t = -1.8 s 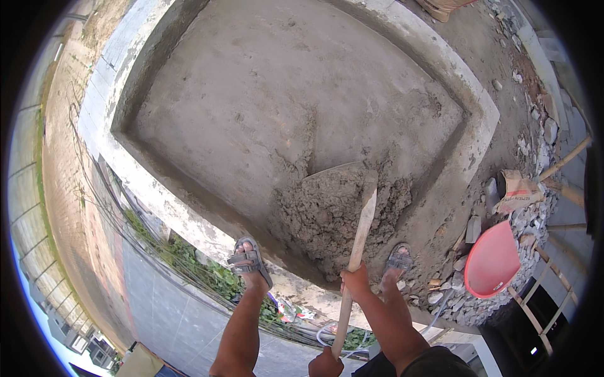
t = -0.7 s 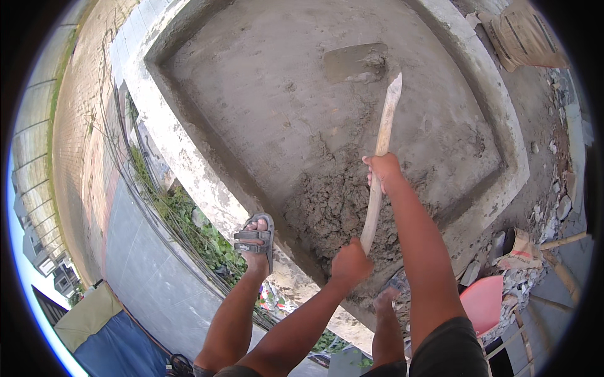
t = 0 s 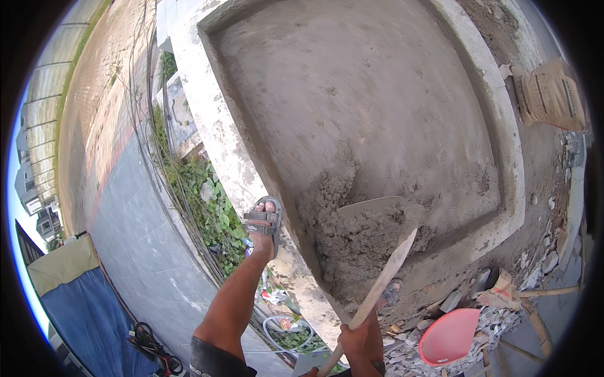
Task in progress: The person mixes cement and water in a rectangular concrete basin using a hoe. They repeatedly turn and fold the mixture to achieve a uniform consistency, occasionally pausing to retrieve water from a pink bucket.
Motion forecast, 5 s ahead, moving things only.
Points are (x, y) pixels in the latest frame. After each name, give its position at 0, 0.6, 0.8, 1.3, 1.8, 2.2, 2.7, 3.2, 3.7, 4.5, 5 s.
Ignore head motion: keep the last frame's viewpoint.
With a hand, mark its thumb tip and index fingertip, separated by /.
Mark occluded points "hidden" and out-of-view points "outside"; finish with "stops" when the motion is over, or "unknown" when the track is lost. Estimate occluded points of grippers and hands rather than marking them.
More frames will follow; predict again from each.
wooden-handled hoe: (383, 280) (271, 62) (284, 86) (330, 165) (365, 258) (359, 218) (331, 100) (369, 220) (380, 292) (412, 298) (414, 268)
left hand: (333, 366)/(328, 359) (277, 138)/(273, 134) (289, 176)/(285, 172) (336, 277)/(329, 270) (352, 362)/(344, 357) (346, 338)/(337, 330) (333, 209)/(328, 202) (359, 333)/(352, 326) outside (389, 334)/(386, 337) (400, 292)/(394, 291)
right hand: (345, 315)/(357, 307) (270, 78)/(283, 76) (280, 101)/(286, 101) (326, 192)/(330, 189) (353, 288)/(361, 282) (338, 259)/(351, 247) (325, 115)/(328, 115) (360, 241)/(368, 237) (355, 320)/(373, 313) (428, 362)/(432, 354) outside

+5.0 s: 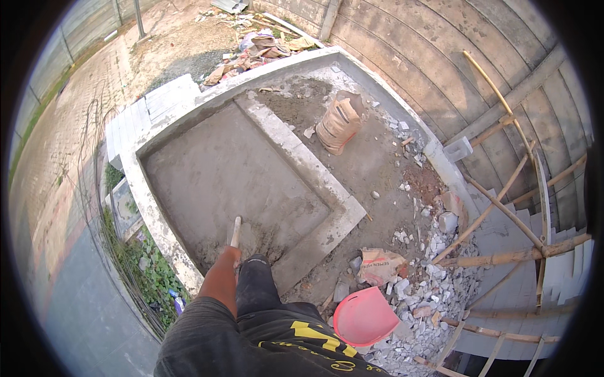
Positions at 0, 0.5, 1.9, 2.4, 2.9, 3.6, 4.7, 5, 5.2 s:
wooden-handled hoe: (235, 238) (237, 237) (267, 188) (281, 167) (249, 121) (246, 114) (292, 162) (253, 122) (258, 122)
left hand: (236, 254)/(234, 256) (250, 263)/(249, 266) (313, 206)/(313, 208) (338, 182)/(333, 191) (292, 149)/(288, 153) (282, 133)/(279, 137) (345, 168)/(344, 176) (291, 136)/(287, 142) (292, 133)/(288, 139)
right hand: (372, 370)/(373, 372) (418, 280)/(420, 277) (329, 114)/(329, 113) (275, 176)/(284, 177) (248, 125)/(250, 124) (243, 117)/(246, 115) (294, 165)/(296, 162) (251, 124)/(253, 120) (254, 124)/(256, 120)

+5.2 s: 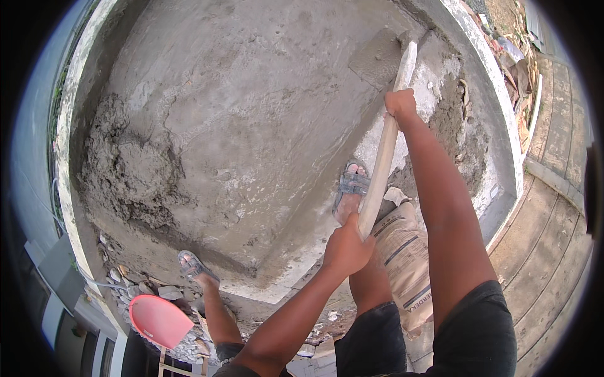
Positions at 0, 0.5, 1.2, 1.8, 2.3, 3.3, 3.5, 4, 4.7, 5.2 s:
wooden-handled hoe: (394, 113) (345, 188) (293, 239) (255, 275) (230, 294) (113, 218) (110, 215) (226, 213) (205, 267) (158, 264)
left hand: (370, 236)/(356, 220) (312, 317)/(301, 305) (268, 340)/(258, 329) (241, 365)/(233, 356) (212, 376)/(204, 364) (147, 302)/(143, 296) (153, 305)/(145, 294) (237, 326)/(240, 323) (164, 329)/(165, 324) (109, 303)/(114, 296)
right hand: (389, 96)/(400, 96) (337, 186)/(357, 178) (289, 221)/(306, 216) (253, 268)/(268, 261) (237, 277)/(246, 273) (96, 245)/(102, 231) (96, 235)/(102, 222) (239, 183)/(255, 167) (218, 253)/(233, 252) (180, 244)/(190, 243)

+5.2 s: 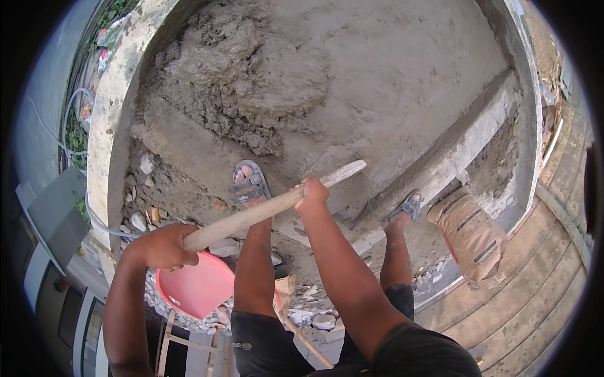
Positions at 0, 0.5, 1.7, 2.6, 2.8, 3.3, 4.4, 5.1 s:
wooden-handled hoe: (293, 198) (199, 149) (304, 124) (352, 198) (334, 180) (222, 129) (459, 137) (406, 213)
left hand: (197, 263)/(200, 249) (81, 253)/(93, 236) (238, 268)/(227, 259) (293, 272)/(281, 260) (261, 257)/(246, 243) (88, 272)/(85, 251) (417, 252)/(404, 241) (390, 306)/(377, 303)
right hand: (304, 179)/(310, 180) (224, 126)/(237, 132) (251, 159)/(260, 147) (354, 180)/(352, 181) (342, 158)/(343, 161) (227, 109)/(232, 115) (451, 124)/(451, 129) (398, 206)/(406, 205)

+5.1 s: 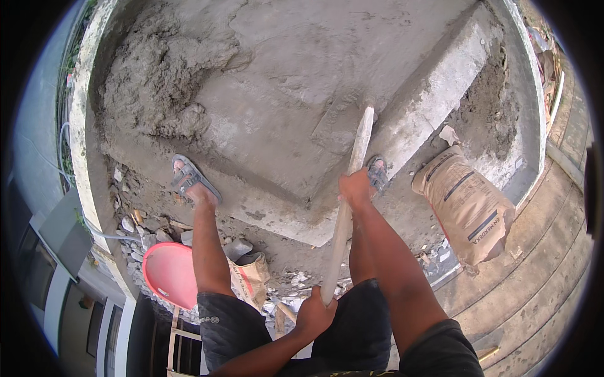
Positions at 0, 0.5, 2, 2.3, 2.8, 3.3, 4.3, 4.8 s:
wooden-handled hoe: (351, 184) (318, 213) (147, 125) (156, 99) (321, 160) (279, 211) (151, 145) (138, 164)
left hand: (335, 298)/(321, 293) (314, 321)/(297, 317) (171, 254)/(168, 247) (216, 296)/(208, 273) (294, 285)/(294, 282) (210, 302)/(212, 291) (67, 230)/(71, 222) (73, 295)/(73, 286)
right hand: (345, 176)/(360, 174) (313, 204)/(327, 201) (106, 172)/(109, 168) (154, 99)/(172, 92) (322, 146)/(338, 140) (276, 197)/(289, 197) (151, 129)/(162, 130) (86, 182)/(95, 178)

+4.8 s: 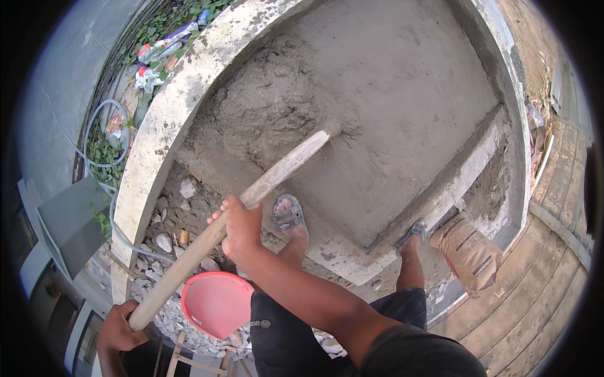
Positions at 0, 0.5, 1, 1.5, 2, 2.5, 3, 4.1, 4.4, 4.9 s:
wooden-handled hoe: (255, 193) (278, 180) (268, 176) (303, 193) (300, 203) (298, 215) (295, 227) stops
broken pink plastic basin: (217, 303) (217, 303) (217, 303) (217, 303) (217, 303) (217, 303) (217, 303) (215, 353) (214, 364) (214, 364)
small orange-pink bucket: hidden hidden hidden hidden hidden (207, 308) (207, 308) (207, 308) (202, 305) (187, 367)
left hand: (144, 335)/(141, 321) (224, 272)/(220, 269) (237, 286)/(223, 280) (252, 263)/(231, 251) (425, 306)/(430, 282) (460, 291)/(463, 280) (415, 369)/(416, 367) (284, 366)/(269, 363) (281, 369)/(270, 364) (286, 366)/(274, 362)
right hand: (226, 199)/(232, 198) (217, 216)/(227, 211) (357, 257)/(357, 245) (390, 373)/(389, 374) (410, 361)/(405, 357) (351, 359)/(340, 358) (346, 346)/(338, 338) (224, 336)/(217, 330) (211, 311)/(207, 307) (205, 372)/(207, 372)

